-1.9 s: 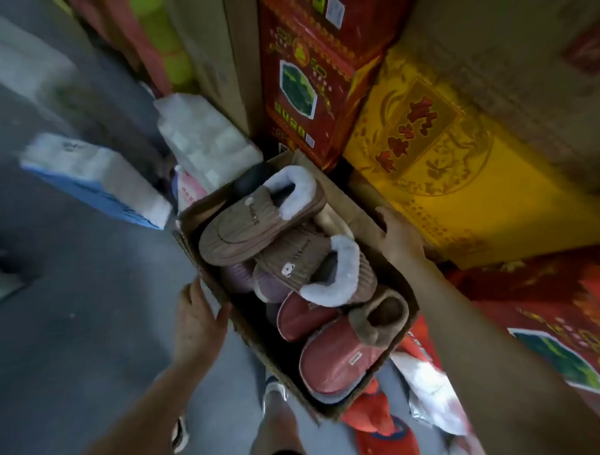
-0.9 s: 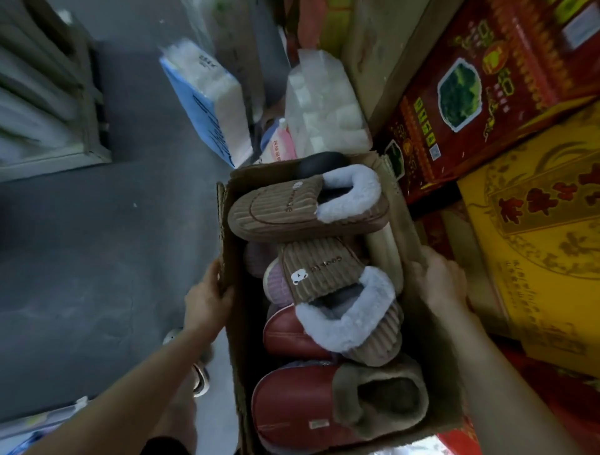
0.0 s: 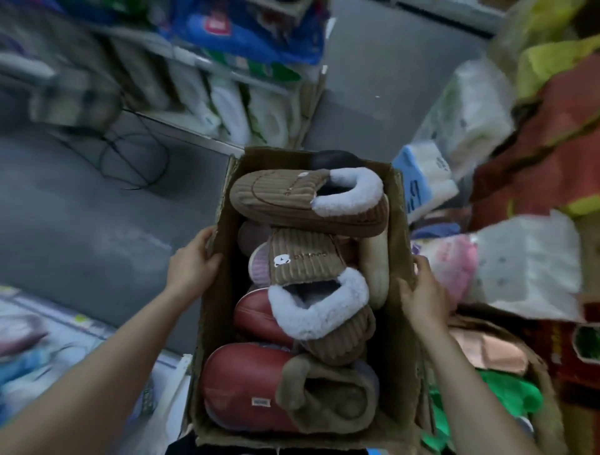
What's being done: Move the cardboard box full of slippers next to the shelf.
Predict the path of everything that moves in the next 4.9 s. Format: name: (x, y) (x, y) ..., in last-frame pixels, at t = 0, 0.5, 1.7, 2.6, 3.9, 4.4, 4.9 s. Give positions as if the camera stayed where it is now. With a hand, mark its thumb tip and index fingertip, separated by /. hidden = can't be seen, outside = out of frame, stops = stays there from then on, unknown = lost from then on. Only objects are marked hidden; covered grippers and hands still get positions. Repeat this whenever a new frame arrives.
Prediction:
cardboard box of plush slippers: (307, 298) (211, 217) outside outside outside outside outside
left hand: (218, 256)/(214, 228) (61, 200)/(40, 179) outside outside outside outside outside
right hand: (397, 283)/(409, 260) (237, 129)/(233, 113) outside outside outside outside outside

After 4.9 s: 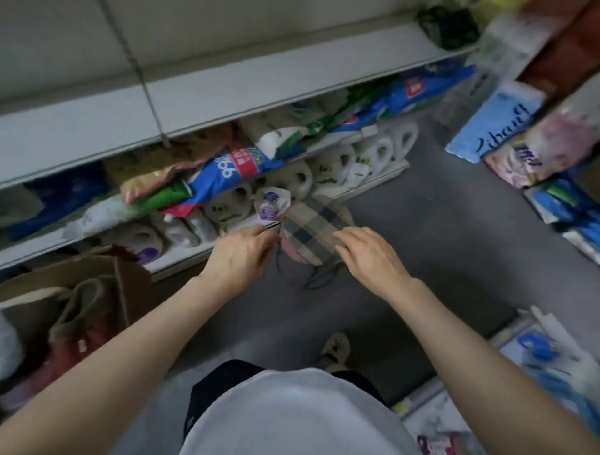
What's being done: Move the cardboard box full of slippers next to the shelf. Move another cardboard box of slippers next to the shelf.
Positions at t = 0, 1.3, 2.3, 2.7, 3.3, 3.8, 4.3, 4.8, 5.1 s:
pink slipper: hidden outside outside outside outside outside outside outside (594, 115)
left hand: (270, 250)/(276, 241) outside outside outside outside outside outside outside outside
right hand: (341, 248)/(339, 238) outside outside outside outside outside outside outside outside

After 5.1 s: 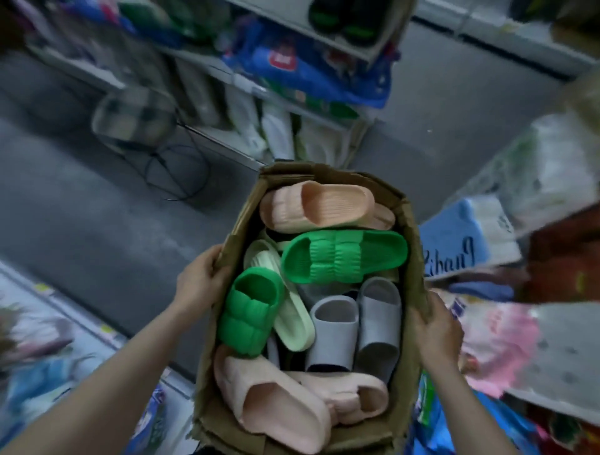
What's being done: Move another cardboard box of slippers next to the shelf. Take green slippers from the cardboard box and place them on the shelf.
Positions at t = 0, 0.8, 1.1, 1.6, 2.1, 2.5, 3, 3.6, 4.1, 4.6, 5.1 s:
worn cardboard box of plastic slippers: (309, 310) (164, 171) (126, 128) (115, 94) (120, 107) (116, 108) (108, 102) stops
green slipper: (344, 256) (111, 89) (58, 45) (44, 28) (61, 54) (57, 55) (49, 43) (46, 42) outside outside (35, 44)
green slipper: (250, 311) (79, 175) (33, 125) (50, 90) (67, 103) (64, 105) (59, 95) (66, 103) (56, 98) (40, 16) (79, 36)
pink slipper: (317, 207) (58, 79) (7, 38) outside (20, 59) (16, 61) (11, 53) (10, 46) stops
pink slipper: (382, 217) (115, 53) (63, 13) (37, 6) (52, 36) (49, 39) (48, 36) (49, 42) stops
pink slipper: (272, 401) (147, 202) (99, 146) (108, 90) (117, 100) (116, 102) (111, 96) (111, 110) stops
pink slipper: (342, 395) (191, 155) (138, 101) (124, 53) (130, 72) (130, 73) (128, 66) (141, 68) stops
left hand: (233, 268)/(237, 253) (27, 156)/(16, 149) outside (5, 85)/outside (29, 100)/(17, 96) (27, 104)/(14, 101) (14, 80)/outside (37, 39)/(43, 35) outside outside (25, 52)/(18, 30)
right hand: (414, 311)/(419, 301) (188, 78)/(189, 75) (132, 28)/(134, 29) (96, 2)/(97, 3) (107, 28)/(102, 27) (102, 26)/(96, 25) (106, 26)/(101, 20) (94, 90)/(97, 95) (65, 91)/(85, 90) (47, 18)/(42, 9) (82, 43)/(99, 31)

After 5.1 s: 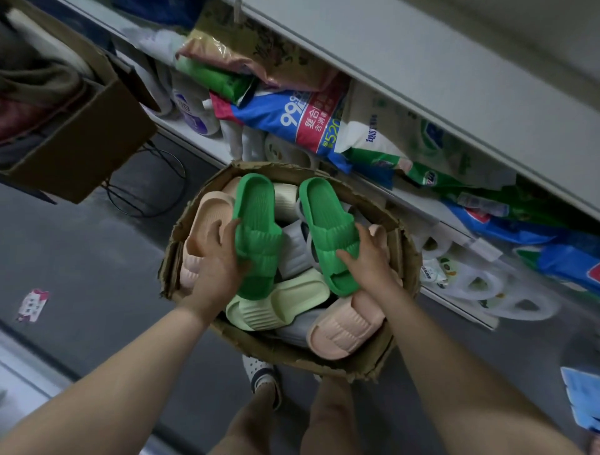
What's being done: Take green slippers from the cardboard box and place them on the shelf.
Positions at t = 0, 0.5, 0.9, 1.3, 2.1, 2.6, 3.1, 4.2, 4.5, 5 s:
green slipper: (256, 236) (268, 234) (263, 238) (275, 233) (567, 228) outside outside outside stops
green slipper: (331, 235) (322, 239) (314, 244) (364, 253) outside outside outside outside outside hidden
left hand: (251, 261)/(239, 223) (271, 253)/(251, 219) (255, 258)/(247, 222) (257, 258)/(254, 216) (586, 253)/outside outside outside outside outside (316, 282)/(320, 263)
right hand: (340, 251)/(356, 222) (324, 247)/(348, 229) (316, 248)/(337, 232) (374, 262)/(394, 233) outside outside outside outside outside (422, 294)/(414, 275)

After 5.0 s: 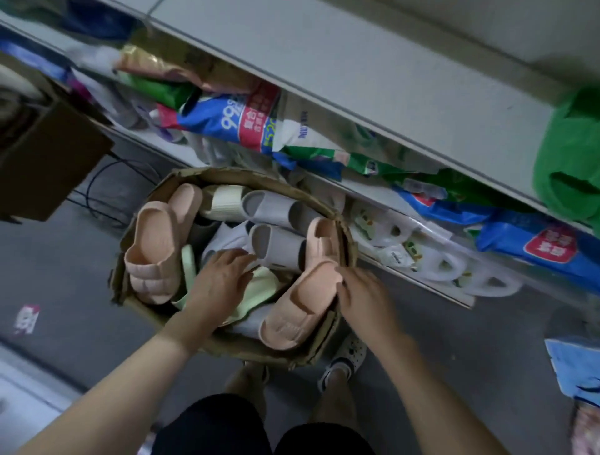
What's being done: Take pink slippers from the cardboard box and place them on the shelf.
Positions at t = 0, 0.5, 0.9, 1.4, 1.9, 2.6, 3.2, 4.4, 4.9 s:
pink slipper: (154, 251) (154, 242) (185, 228) (225, 244) (224, 274) stops
pink slipper: (300, 305) (279, 263) (283, 251) (285, 243) (253, 227) (247, 225) (220, 178) (212, 225) (250, 193)
pink slipper: (322, 241) (322, 241) (322, 241) (322, 241) (312, 258) (292, 227) (235, 236) (244, 239) (305, 213)
left hand: (246, 279)/(250, 261) (149, 273)/(148, 257) (175, 246)/(181, 233) (219, 244)/(221, 226) (220, 251)/(220, 231) (227, 229)/(232, 218) (200, 227)/(192, 192) (191, 233)/(186, 212) (224, 212)/(225, 179)
right hand: (340, 283)/(337, 265) (260, 285)/(257, 264) (276, 254)/(272, 235) (281, 244)/(282, 232) (315, 260)/(320, 235) (300, 238)/(288, 191) (297, 246)/(288, 217) (261, 237)/(280, 228) (324, 221)/(343, 195)

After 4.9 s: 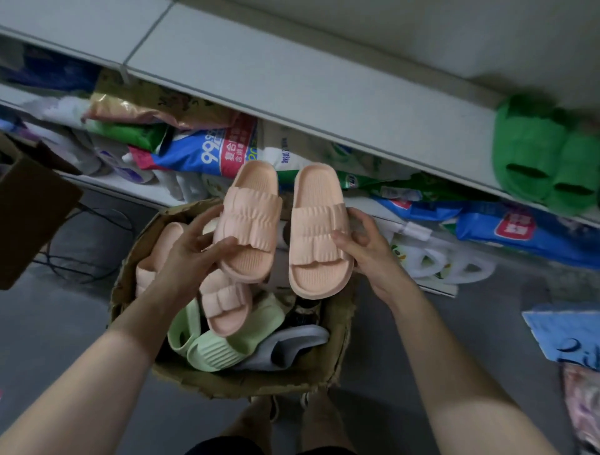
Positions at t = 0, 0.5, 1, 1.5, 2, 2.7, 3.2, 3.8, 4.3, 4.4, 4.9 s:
pink slipper: (226, 300) (226, 300) (226, 300) (226, 300) (226, 300) (226, 300) (229, 284) (277, 264) (279, 267) stops
pink slipper: (159, 255) (159, 255) (159, 255) (159, 255) (159, 255) (159, 255) (170, 268) (227, 255) (231, 262) (234, 262) (227, 256)
pink slipper: (249, 221) (381, 143) (406, 125) (424, 114) (421, 114) (418, 122) stops
pink slipper: (319, 230) (470, 155) (471, 138) (477, 120) (472, 120) (448, 140) stops
left hand: (234, 242)/(228, 211) (374, 156)/(368, 126) (410, 137)/(401, 103) (434, 127)/(437, 91) (416, 134)/(430, 100) (206, 265)/(208, 246) (156, 282)/(160, 262) (217, 257)/(221, 241) (218, 276)/(198, 241) (220, 272)/(205, 244) (209, 266)/(203, 227)
right hand: (331, 236)/(343, 209) (480, 153)/(492, 141) (472, 140)/(491, 112) (466, 132)/(491, 94) (466, 132)/(489, 99) (316, 253)/(318, 233) (215, 287)/(226, 271) (269, 276)/(276, 249) (262, 276)/(296, 253) (262, 275)/(294, 253) (274, 270)/(299, 249)

